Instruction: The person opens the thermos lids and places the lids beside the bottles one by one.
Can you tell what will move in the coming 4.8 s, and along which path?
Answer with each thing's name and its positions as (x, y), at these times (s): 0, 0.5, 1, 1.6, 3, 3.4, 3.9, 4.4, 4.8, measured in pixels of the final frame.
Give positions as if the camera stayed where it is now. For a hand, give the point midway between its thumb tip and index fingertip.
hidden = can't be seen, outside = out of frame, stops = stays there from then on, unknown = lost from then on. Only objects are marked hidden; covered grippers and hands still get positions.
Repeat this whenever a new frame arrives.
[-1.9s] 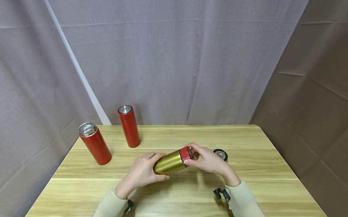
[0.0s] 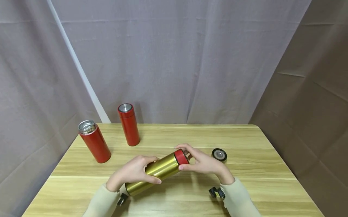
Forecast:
gold thermos bottle: (153, 174) (153, 168) (152, 171) (153, 166) (152, 168) stops
left hand: (168, 172) (166, 167) (165, 170) (167, 164) (165, 167) stops
right hand: (183, 157) (182, 155) (182, 159) (183, 150) (183, 154) (182, 156) (184, 158) (182, 153) (183, 159)

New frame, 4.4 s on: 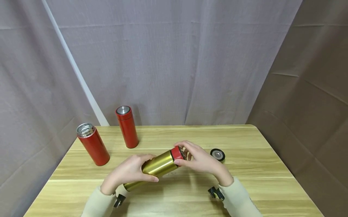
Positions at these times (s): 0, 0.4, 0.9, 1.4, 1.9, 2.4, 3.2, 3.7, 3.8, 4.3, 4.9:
right hand: (180, 153) (181, 159) (179, 153) (177, 157) (176, 154) (178, 152) (176, 157) (177, 160) (177, 157) (179, 160) (180, 160)

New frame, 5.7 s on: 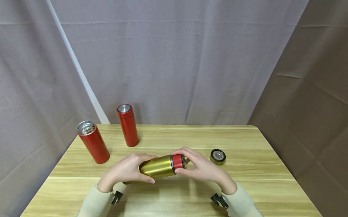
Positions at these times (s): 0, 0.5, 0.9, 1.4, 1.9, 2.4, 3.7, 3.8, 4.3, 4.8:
right hand: (179, 162) (180, 160) (180, 162) (181, 161) (183, 165) (186, 163) (183, 165) (183, 165) (183, 164) (186, 161)

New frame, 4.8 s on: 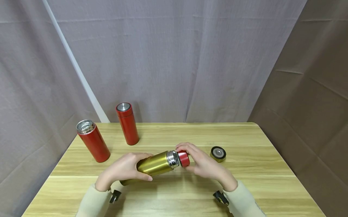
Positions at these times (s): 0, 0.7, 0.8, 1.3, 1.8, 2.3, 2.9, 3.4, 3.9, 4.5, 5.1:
gold thermos bottle: (147, 167) (147, 167) (147, 168) (145, 168) (146, 167) (147, 167) (148, 168) (149, 168) (149, 169) (144, 156) (126, 137)
red thermos lid: (184, 159) (191, 151) (194, 149) (212, 142) (227, 139) (237, 144) (236, 150) (238, 151) (238, 155) stops
left hand: (160, 168) (160, 168) (159, 168) (158, 168) (158, 167) (160, 168) (160, 169) (160, 169) (161, 169) (154, 154) (134, 137)
right hand: (186, 159) (194, 151) (196, 148) (213, 141) (228, 138) (239, 142) (239, 149) (240, 151) stops

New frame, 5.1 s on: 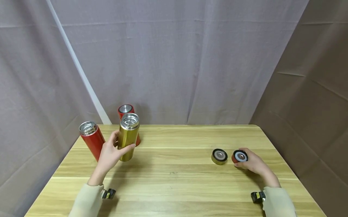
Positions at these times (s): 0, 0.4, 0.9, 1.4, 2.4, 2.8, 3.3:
gold thermos bottle: (128, 139) (124, 138) (123, 141) (121, 142) stops
left hand: (136, 138) (132, 137) (130, 139) (128, 140) (126, 141) (124, 138) (115, 126)

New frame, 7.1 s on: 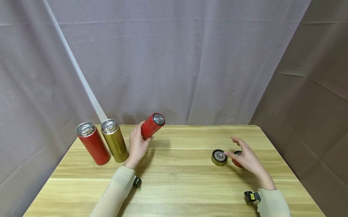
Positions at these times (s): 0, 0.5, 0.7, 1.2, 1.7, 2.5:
red thermos with silver-topped lid: (148, 130) (154, 134) (159, 138) (166, 149) (171, 162) (174, 172)
left hand: (155, 129) (162, 134) (166, 139) (174, 150) (180, 161) (185, 171)
right hand: (233, 143) (232, 143) (229, 142) (216, 138) (199, 149) (195, 158)

